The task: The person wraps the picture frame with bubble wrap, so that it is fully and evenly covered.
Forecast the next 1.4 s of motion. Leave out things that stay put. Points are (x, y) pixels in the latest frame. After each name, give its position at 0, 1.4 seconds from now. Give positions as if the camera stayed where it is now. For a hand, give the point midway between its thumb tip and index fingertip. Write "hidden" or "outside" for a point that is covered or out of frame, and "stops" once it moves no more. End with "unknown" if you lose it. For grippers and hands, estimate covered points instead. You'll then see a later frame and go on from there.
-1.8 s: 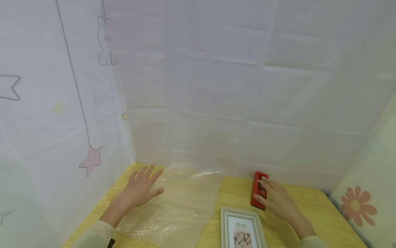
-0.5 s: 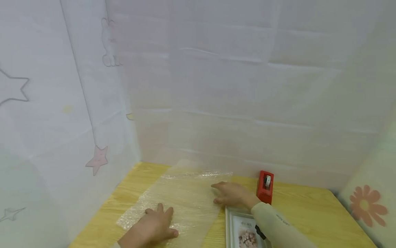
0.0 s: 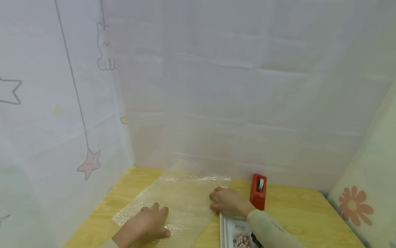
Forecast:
clear bubble wrap sheet: (176, 209) (180, 201)
left hand: (163, 223) (161, 207)

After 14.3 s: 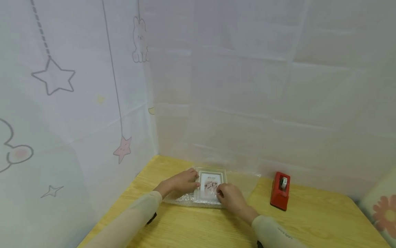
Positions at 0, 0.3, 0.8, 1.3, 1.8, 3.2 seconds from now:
left hand: (194, 183) (199, 188) (204, 199) (204, 199) unknown
right hand: (213, 194) (213, 194) (213, 194) (214, 194) (213, 190) (207, 164)

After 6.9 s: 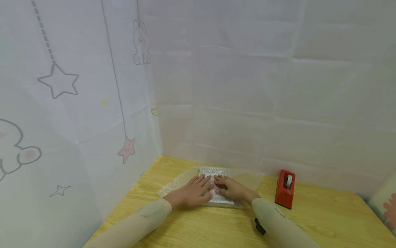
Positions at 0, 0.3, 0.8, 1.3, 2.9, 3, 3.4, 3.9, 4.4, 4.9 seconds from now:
right hand: (210, 186) (210, 185) (210, 186) (220, 186) unknown

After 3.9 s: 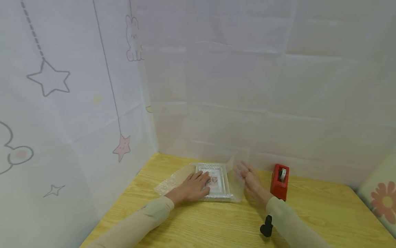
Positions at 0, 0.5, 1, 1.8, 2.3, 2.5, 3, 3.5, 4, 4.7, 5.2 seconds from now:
right hand: (237, 166) (231, 166) (226, 164) (216, 164) (211, 169) (210, 169) (208, 171) (206, 171) (205, 174) (204, 178) (204, 173)

